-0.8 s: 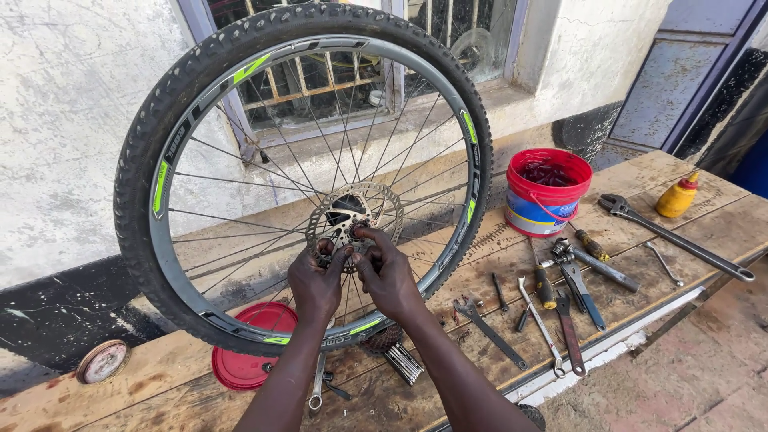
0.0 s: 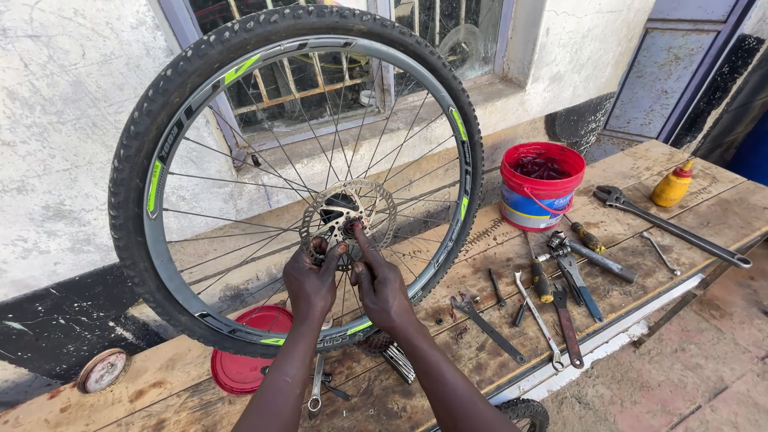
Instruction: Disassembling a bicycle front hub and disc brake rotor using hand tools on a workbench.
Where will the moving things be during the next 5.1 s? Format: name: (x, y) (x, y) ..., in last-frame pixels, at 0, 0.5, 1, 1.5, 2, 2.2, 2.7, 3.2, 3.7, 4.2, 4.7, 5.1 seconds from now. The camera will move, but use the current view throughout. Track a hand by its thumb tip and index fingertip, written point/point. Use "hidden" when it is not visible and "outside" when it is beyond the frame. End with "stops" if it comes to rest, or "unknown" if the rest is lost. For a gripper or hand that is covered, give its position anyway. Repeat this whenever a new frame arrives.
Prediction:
bicycle wheel with disc brake rotor: (312, 191) (314, 189) (315, 190) (312, 189) (306, 189) (310, 189) (310, 188) (312, 185) (278, 155) (344, 178) (367, 189) (350, 190)
left hand: (341, 242)/(328, 251) (344, 244)/(329, 249) (344, 243)/(330, 250) (341, 242)/(330, 251) (343, 238)/(327, 245) (348, 240)/(331, 245) (346, 240)/(329, 244) (345, 241)/(328, 246) (317, 219)/(309, 245) (328, 230)/(334, 249) (346, 240)/(354, 261) (342, 249)/(373, 255)
right hand: (364, 264)/(359, 229) (361, 271)/(356, 234) (359, 258)/(352, 229) (362, 253)/(350, 235) (423, 330)/(414, 316) (419, 337)/(411, 319) (422, 332)/(416, 316) (373, 270)/(373, 240) (358, 264)/(362, 214) (344, 273)/(347, 219) (354, 261)/(358, 208) (357, 257)/(366, 202)

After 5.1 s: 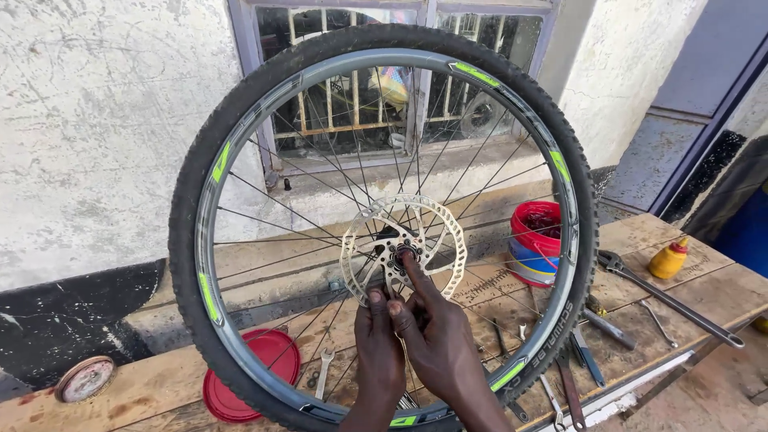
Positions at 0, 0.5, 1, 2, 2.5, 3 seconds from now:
bicycle wheel with disc brake rotor: (386, 235) (385, 231) (405, 233) (426, 239) (444, 247) (443, 249)
left hand: (374, 292)/(398, 300) (371, 296)/(407, 298) (395, 327)/(409, 305) (359, 290)/(392, 272) (350, 288)/(369, 271) (361, 284)/(383, 267)
right hand: (394, 304)/(406, 250) (395, 306)/(417, 256) (392, 321)/(438, 262) (426, 311)/(430, 266) (421, 315)/(437, 263) (413, 311)/(440, 263)

